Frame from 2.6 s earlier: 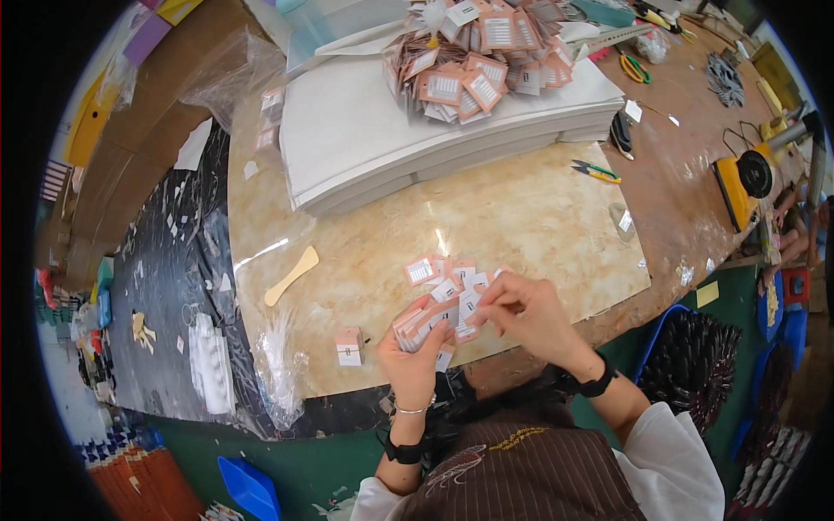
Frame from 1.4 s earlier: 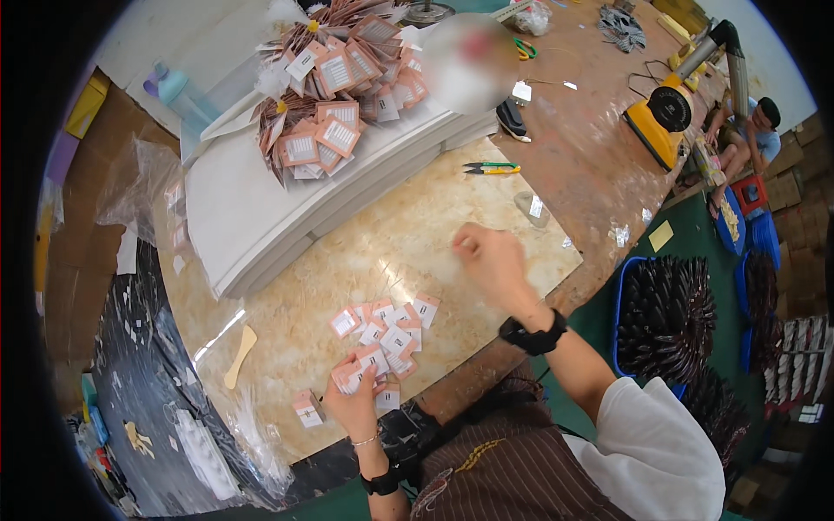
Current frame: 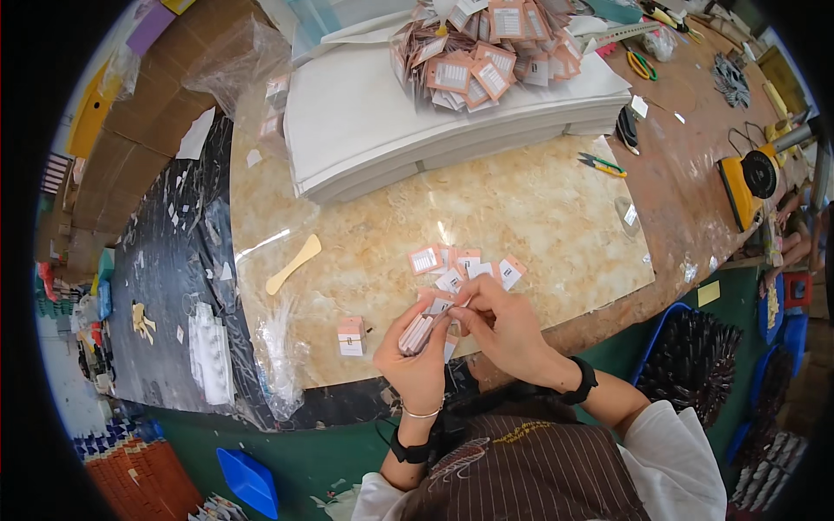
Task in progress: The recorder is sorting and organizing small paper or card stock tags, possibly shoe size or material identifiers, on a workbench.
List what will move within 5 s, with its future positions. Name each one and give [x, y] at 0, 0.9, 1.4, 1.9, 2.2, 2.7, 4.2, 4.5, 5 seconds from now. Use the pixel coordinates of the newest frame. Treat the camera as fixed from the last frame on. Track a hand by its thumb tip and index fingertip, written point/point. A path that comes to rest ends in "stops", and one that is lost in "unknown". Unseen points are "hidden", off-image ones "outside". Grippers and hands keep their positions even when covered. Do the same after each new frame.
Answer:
stack of pink and white paper tags: [420, 330] [379, 332] [386, 332] [408, 332] [420, 329] [431, 325] [462, 329] [441, 318] [441, 325]
left hand: [442, 321]/[424, 303] [395, 326]/[384, 309] [398, 331]/[385, 312] [425, 331]/[414, 308] [437, 329]/[425, 304] [452, 329]/[440, 303] [482, 336]/[483, 318] [464, 318]/[458, 299] [461, 320]/[451, 299]
right hand: [457, 311]/[459, 302] [485, 257]/[483, 239] [468, 380]/[462, 371] [508, 317]/[506, 313] [556, 367]/[553, 367] [588, 232]/[585, 228] [529, 285]/[534, 280] [538, 276]/[547, 277] [471, 313]/[478, 316]

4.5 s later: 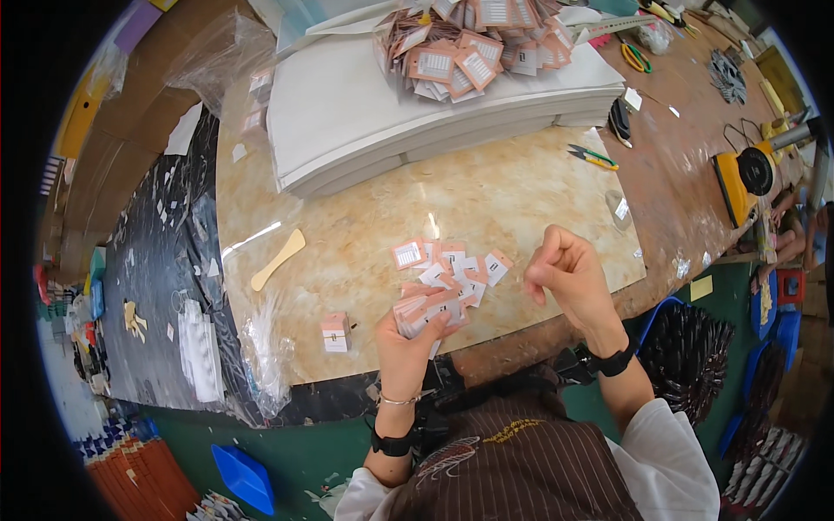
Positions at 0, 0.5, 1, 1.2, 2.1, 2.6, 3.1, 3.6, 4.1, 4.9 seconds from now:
stack of pink and white paper tags: [425, 314] [425, 321] [431, 320] [410, 314] [383, 308] [402, 313] [414, 312] [402, 308] [359, 313] [393, 320]
left hand: [448, 314]/[443, 294] [445, 316]/[435, 295] [434, 323]/[430, 295] [427, 316]/[417, 293] [385, 304]/[382, 284] [425, 308]/[408, 283] [424, 314]/[407, 284] [420, 305]/[405, 286] [374, 307]/[364, 290] [421, 312]/[402, 291]
right hand: [524, 272]/[533, 273] [455, 309]/[463, 312] [455, 291]/[450, 294] [473, 231]/[468, 233] [561, 183]/[567, 178] [447, 300]/[452, 292] [435, 301]/[433, 296] [501, 194]/[506, 196] [564, 205]/[564, 205] [444, 315]/[451, 311]

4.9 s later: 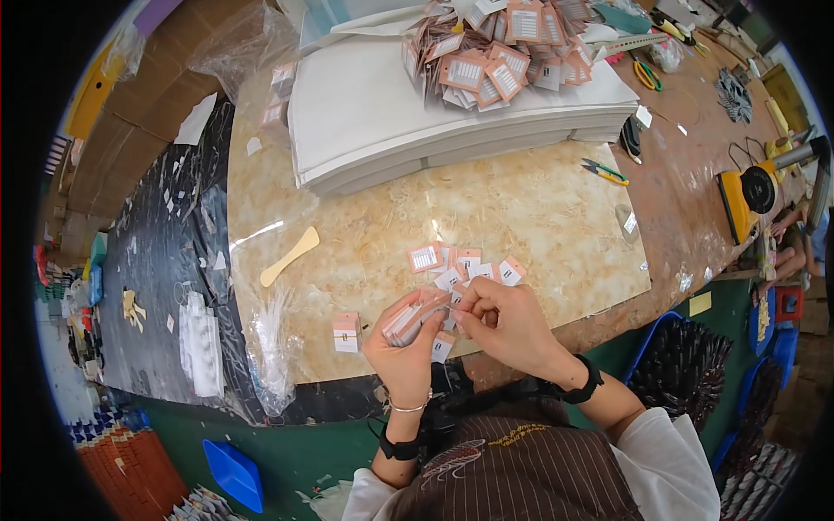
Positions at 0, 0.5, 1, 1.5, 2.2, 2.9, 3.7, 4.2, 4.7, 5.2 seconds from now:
stack of pink and white paper tags: [409, 322] [425, 327] [394, 321] [405, 317] [430, 336] [406, 314] [417, 318] [417, 323] [418, 321] [428, 321]
left hand: [438, 314]/[420, 293] [443, 325]/[422, 287] [415, 322]/[398, 298] [426, 317]/[406, 291] [432, 334]/[429, 295] [428, 308]/[410, 292] [435, 316]/[422, 288] [437, 315]/[414, 287] [439, 316]/[414, 289] [434, 328]/[429, 291]
right hand: [461, 318]/[468, 314] [455, 304]/[452, 306] [506, 223]/[502, 217] [514, 257]/[514, 250] [457, 315]/[450, 313] [560, 229]/[566, 229] [457, 321]/[461, 309] [455, 314]/[464, 305] [456, 313]/[464, 307] [453, 298]/[454, 300]

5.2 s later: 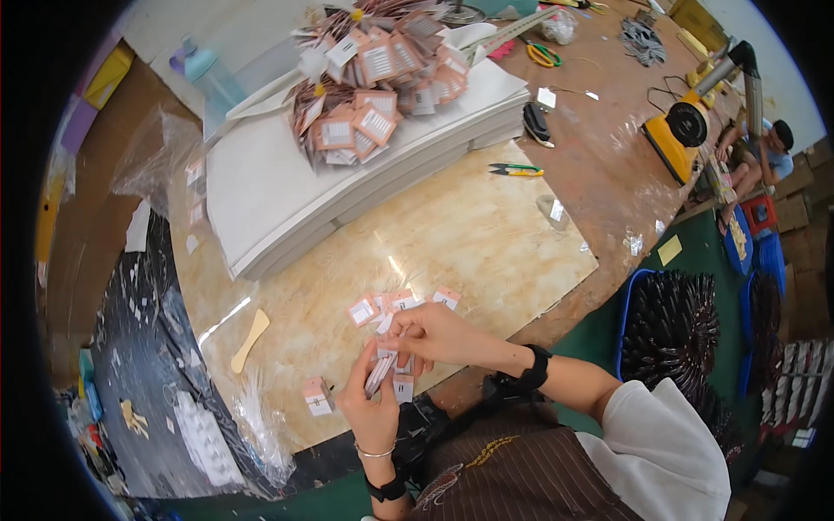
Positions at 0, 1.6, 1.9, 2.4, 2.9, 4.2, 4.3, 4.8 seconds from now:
stack of pink and white paper tags: [380, 370] [371, 368] [368, 374] [373, 382] [371, 366] [352, 386] [354, 383] [362, 369]
left hand: [389, 374]/[372, 343] [386, 363]/[370, 343] [387, 365]/[367, 349] [382, 369]/[370, 354] [388, 366]/[373, 350] [368, 369]/[343, 355] [370, 369]/[346, 355] [380, 368]/[360, 350]
right hand: [393, 345]/[396, 345] [418, 349]/[410, 334] [400, 361]/[392, 341] [397, 358]/[388, 354] [397, 278]/[397, 279] [377, 361]/[381, 351] [379, 360]/[381, 349] [386, 291]/[389, 296]

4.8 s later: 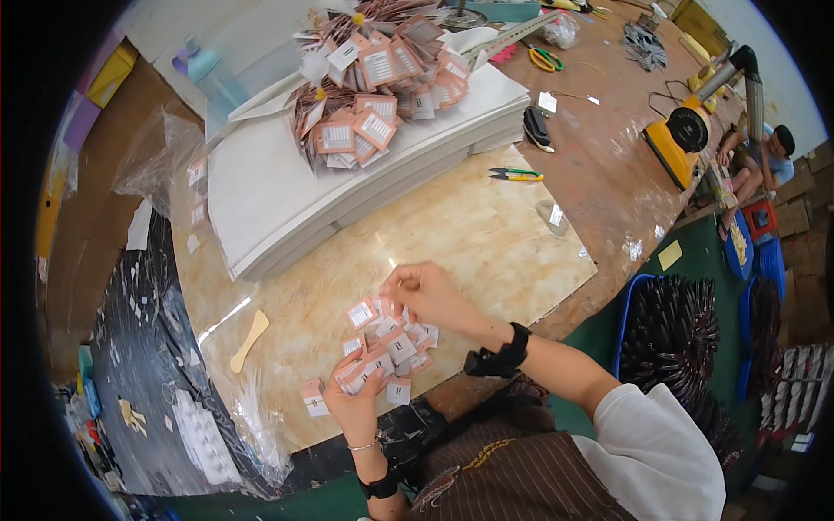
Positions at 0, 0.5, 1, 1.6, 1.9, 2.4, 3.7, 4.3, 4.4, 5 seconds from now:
stack of pink and white paper tags: [360, 371] [330, 381] [353, 370] [362, 375] [369, 370] [358, 372] [372, 379] [377, 372] [370, 370] [334, 383]
left hand: [378, 370]/[358, 352] [342, 369]/[328, 359] [363, 367]/[352, 348] [382, 363]/[362, 353] [385, 365]/[363, 349] [381, 366]/[364, 350] [389, 368]/[368, 351] [392, 371]/[373, 345] [390, 369]/[372, 350] [339, 379]/[329, 362]
right hand: [384, 294]/[388, 299] [483, 249]/[484, 245] [499, 222]/[495, 214] [394, 360]/[396, 353] [390, 360]/[392, 351] [408, 265]/[410, 266] [402, 359]/[406, 349] [398, 311]/[401, 317] [398, 277]/[403, 284] [487, 222]/[488, 219]

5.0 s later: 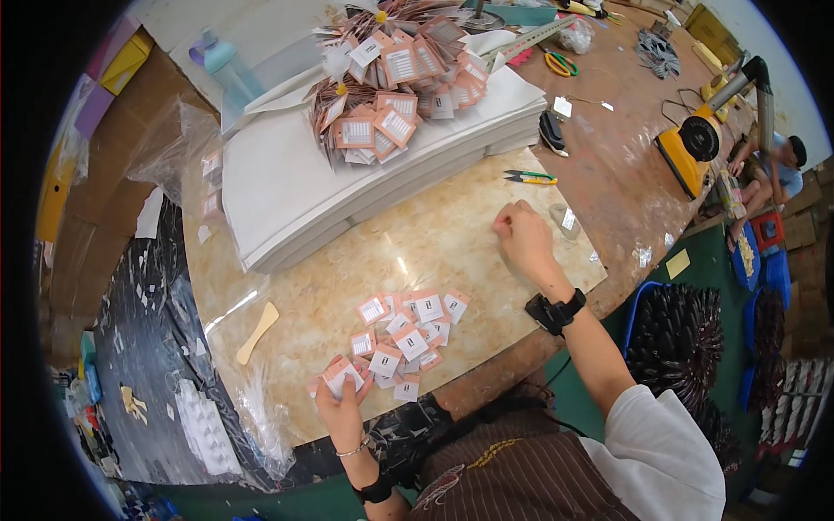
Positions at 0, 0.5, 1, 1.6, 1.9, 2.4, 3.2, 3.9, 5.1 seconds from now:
stack of pink and white paper tags: [341, 378] [366, 363] [379, 365] [394, 354] [381, 356] [345, 368] [371, 370] [376, 356] [324, 372]
left hand: [346, 374]/[337, 357] [378, 358]/[363, 340] [396, 357]/[376, 338] [403, 352]/[396, 323] [398, 353]/[384, 332] [360, 359]/[348, 348] [386, 364]/[367, 343] [383, 350]/[370, 321] [342, 359]/[330, 352]
right hand: [500, 223]/[502, 221] [437, 314]/[436, 313] [405, 346]/[410, 342] [419, 308]/[419, 312] [420, 257]/[414, 259] [425, 281]/[422, 283] [395, 353]/[400, 353] [397, 325]/[393, 338] [501, 355]/[488, 352]

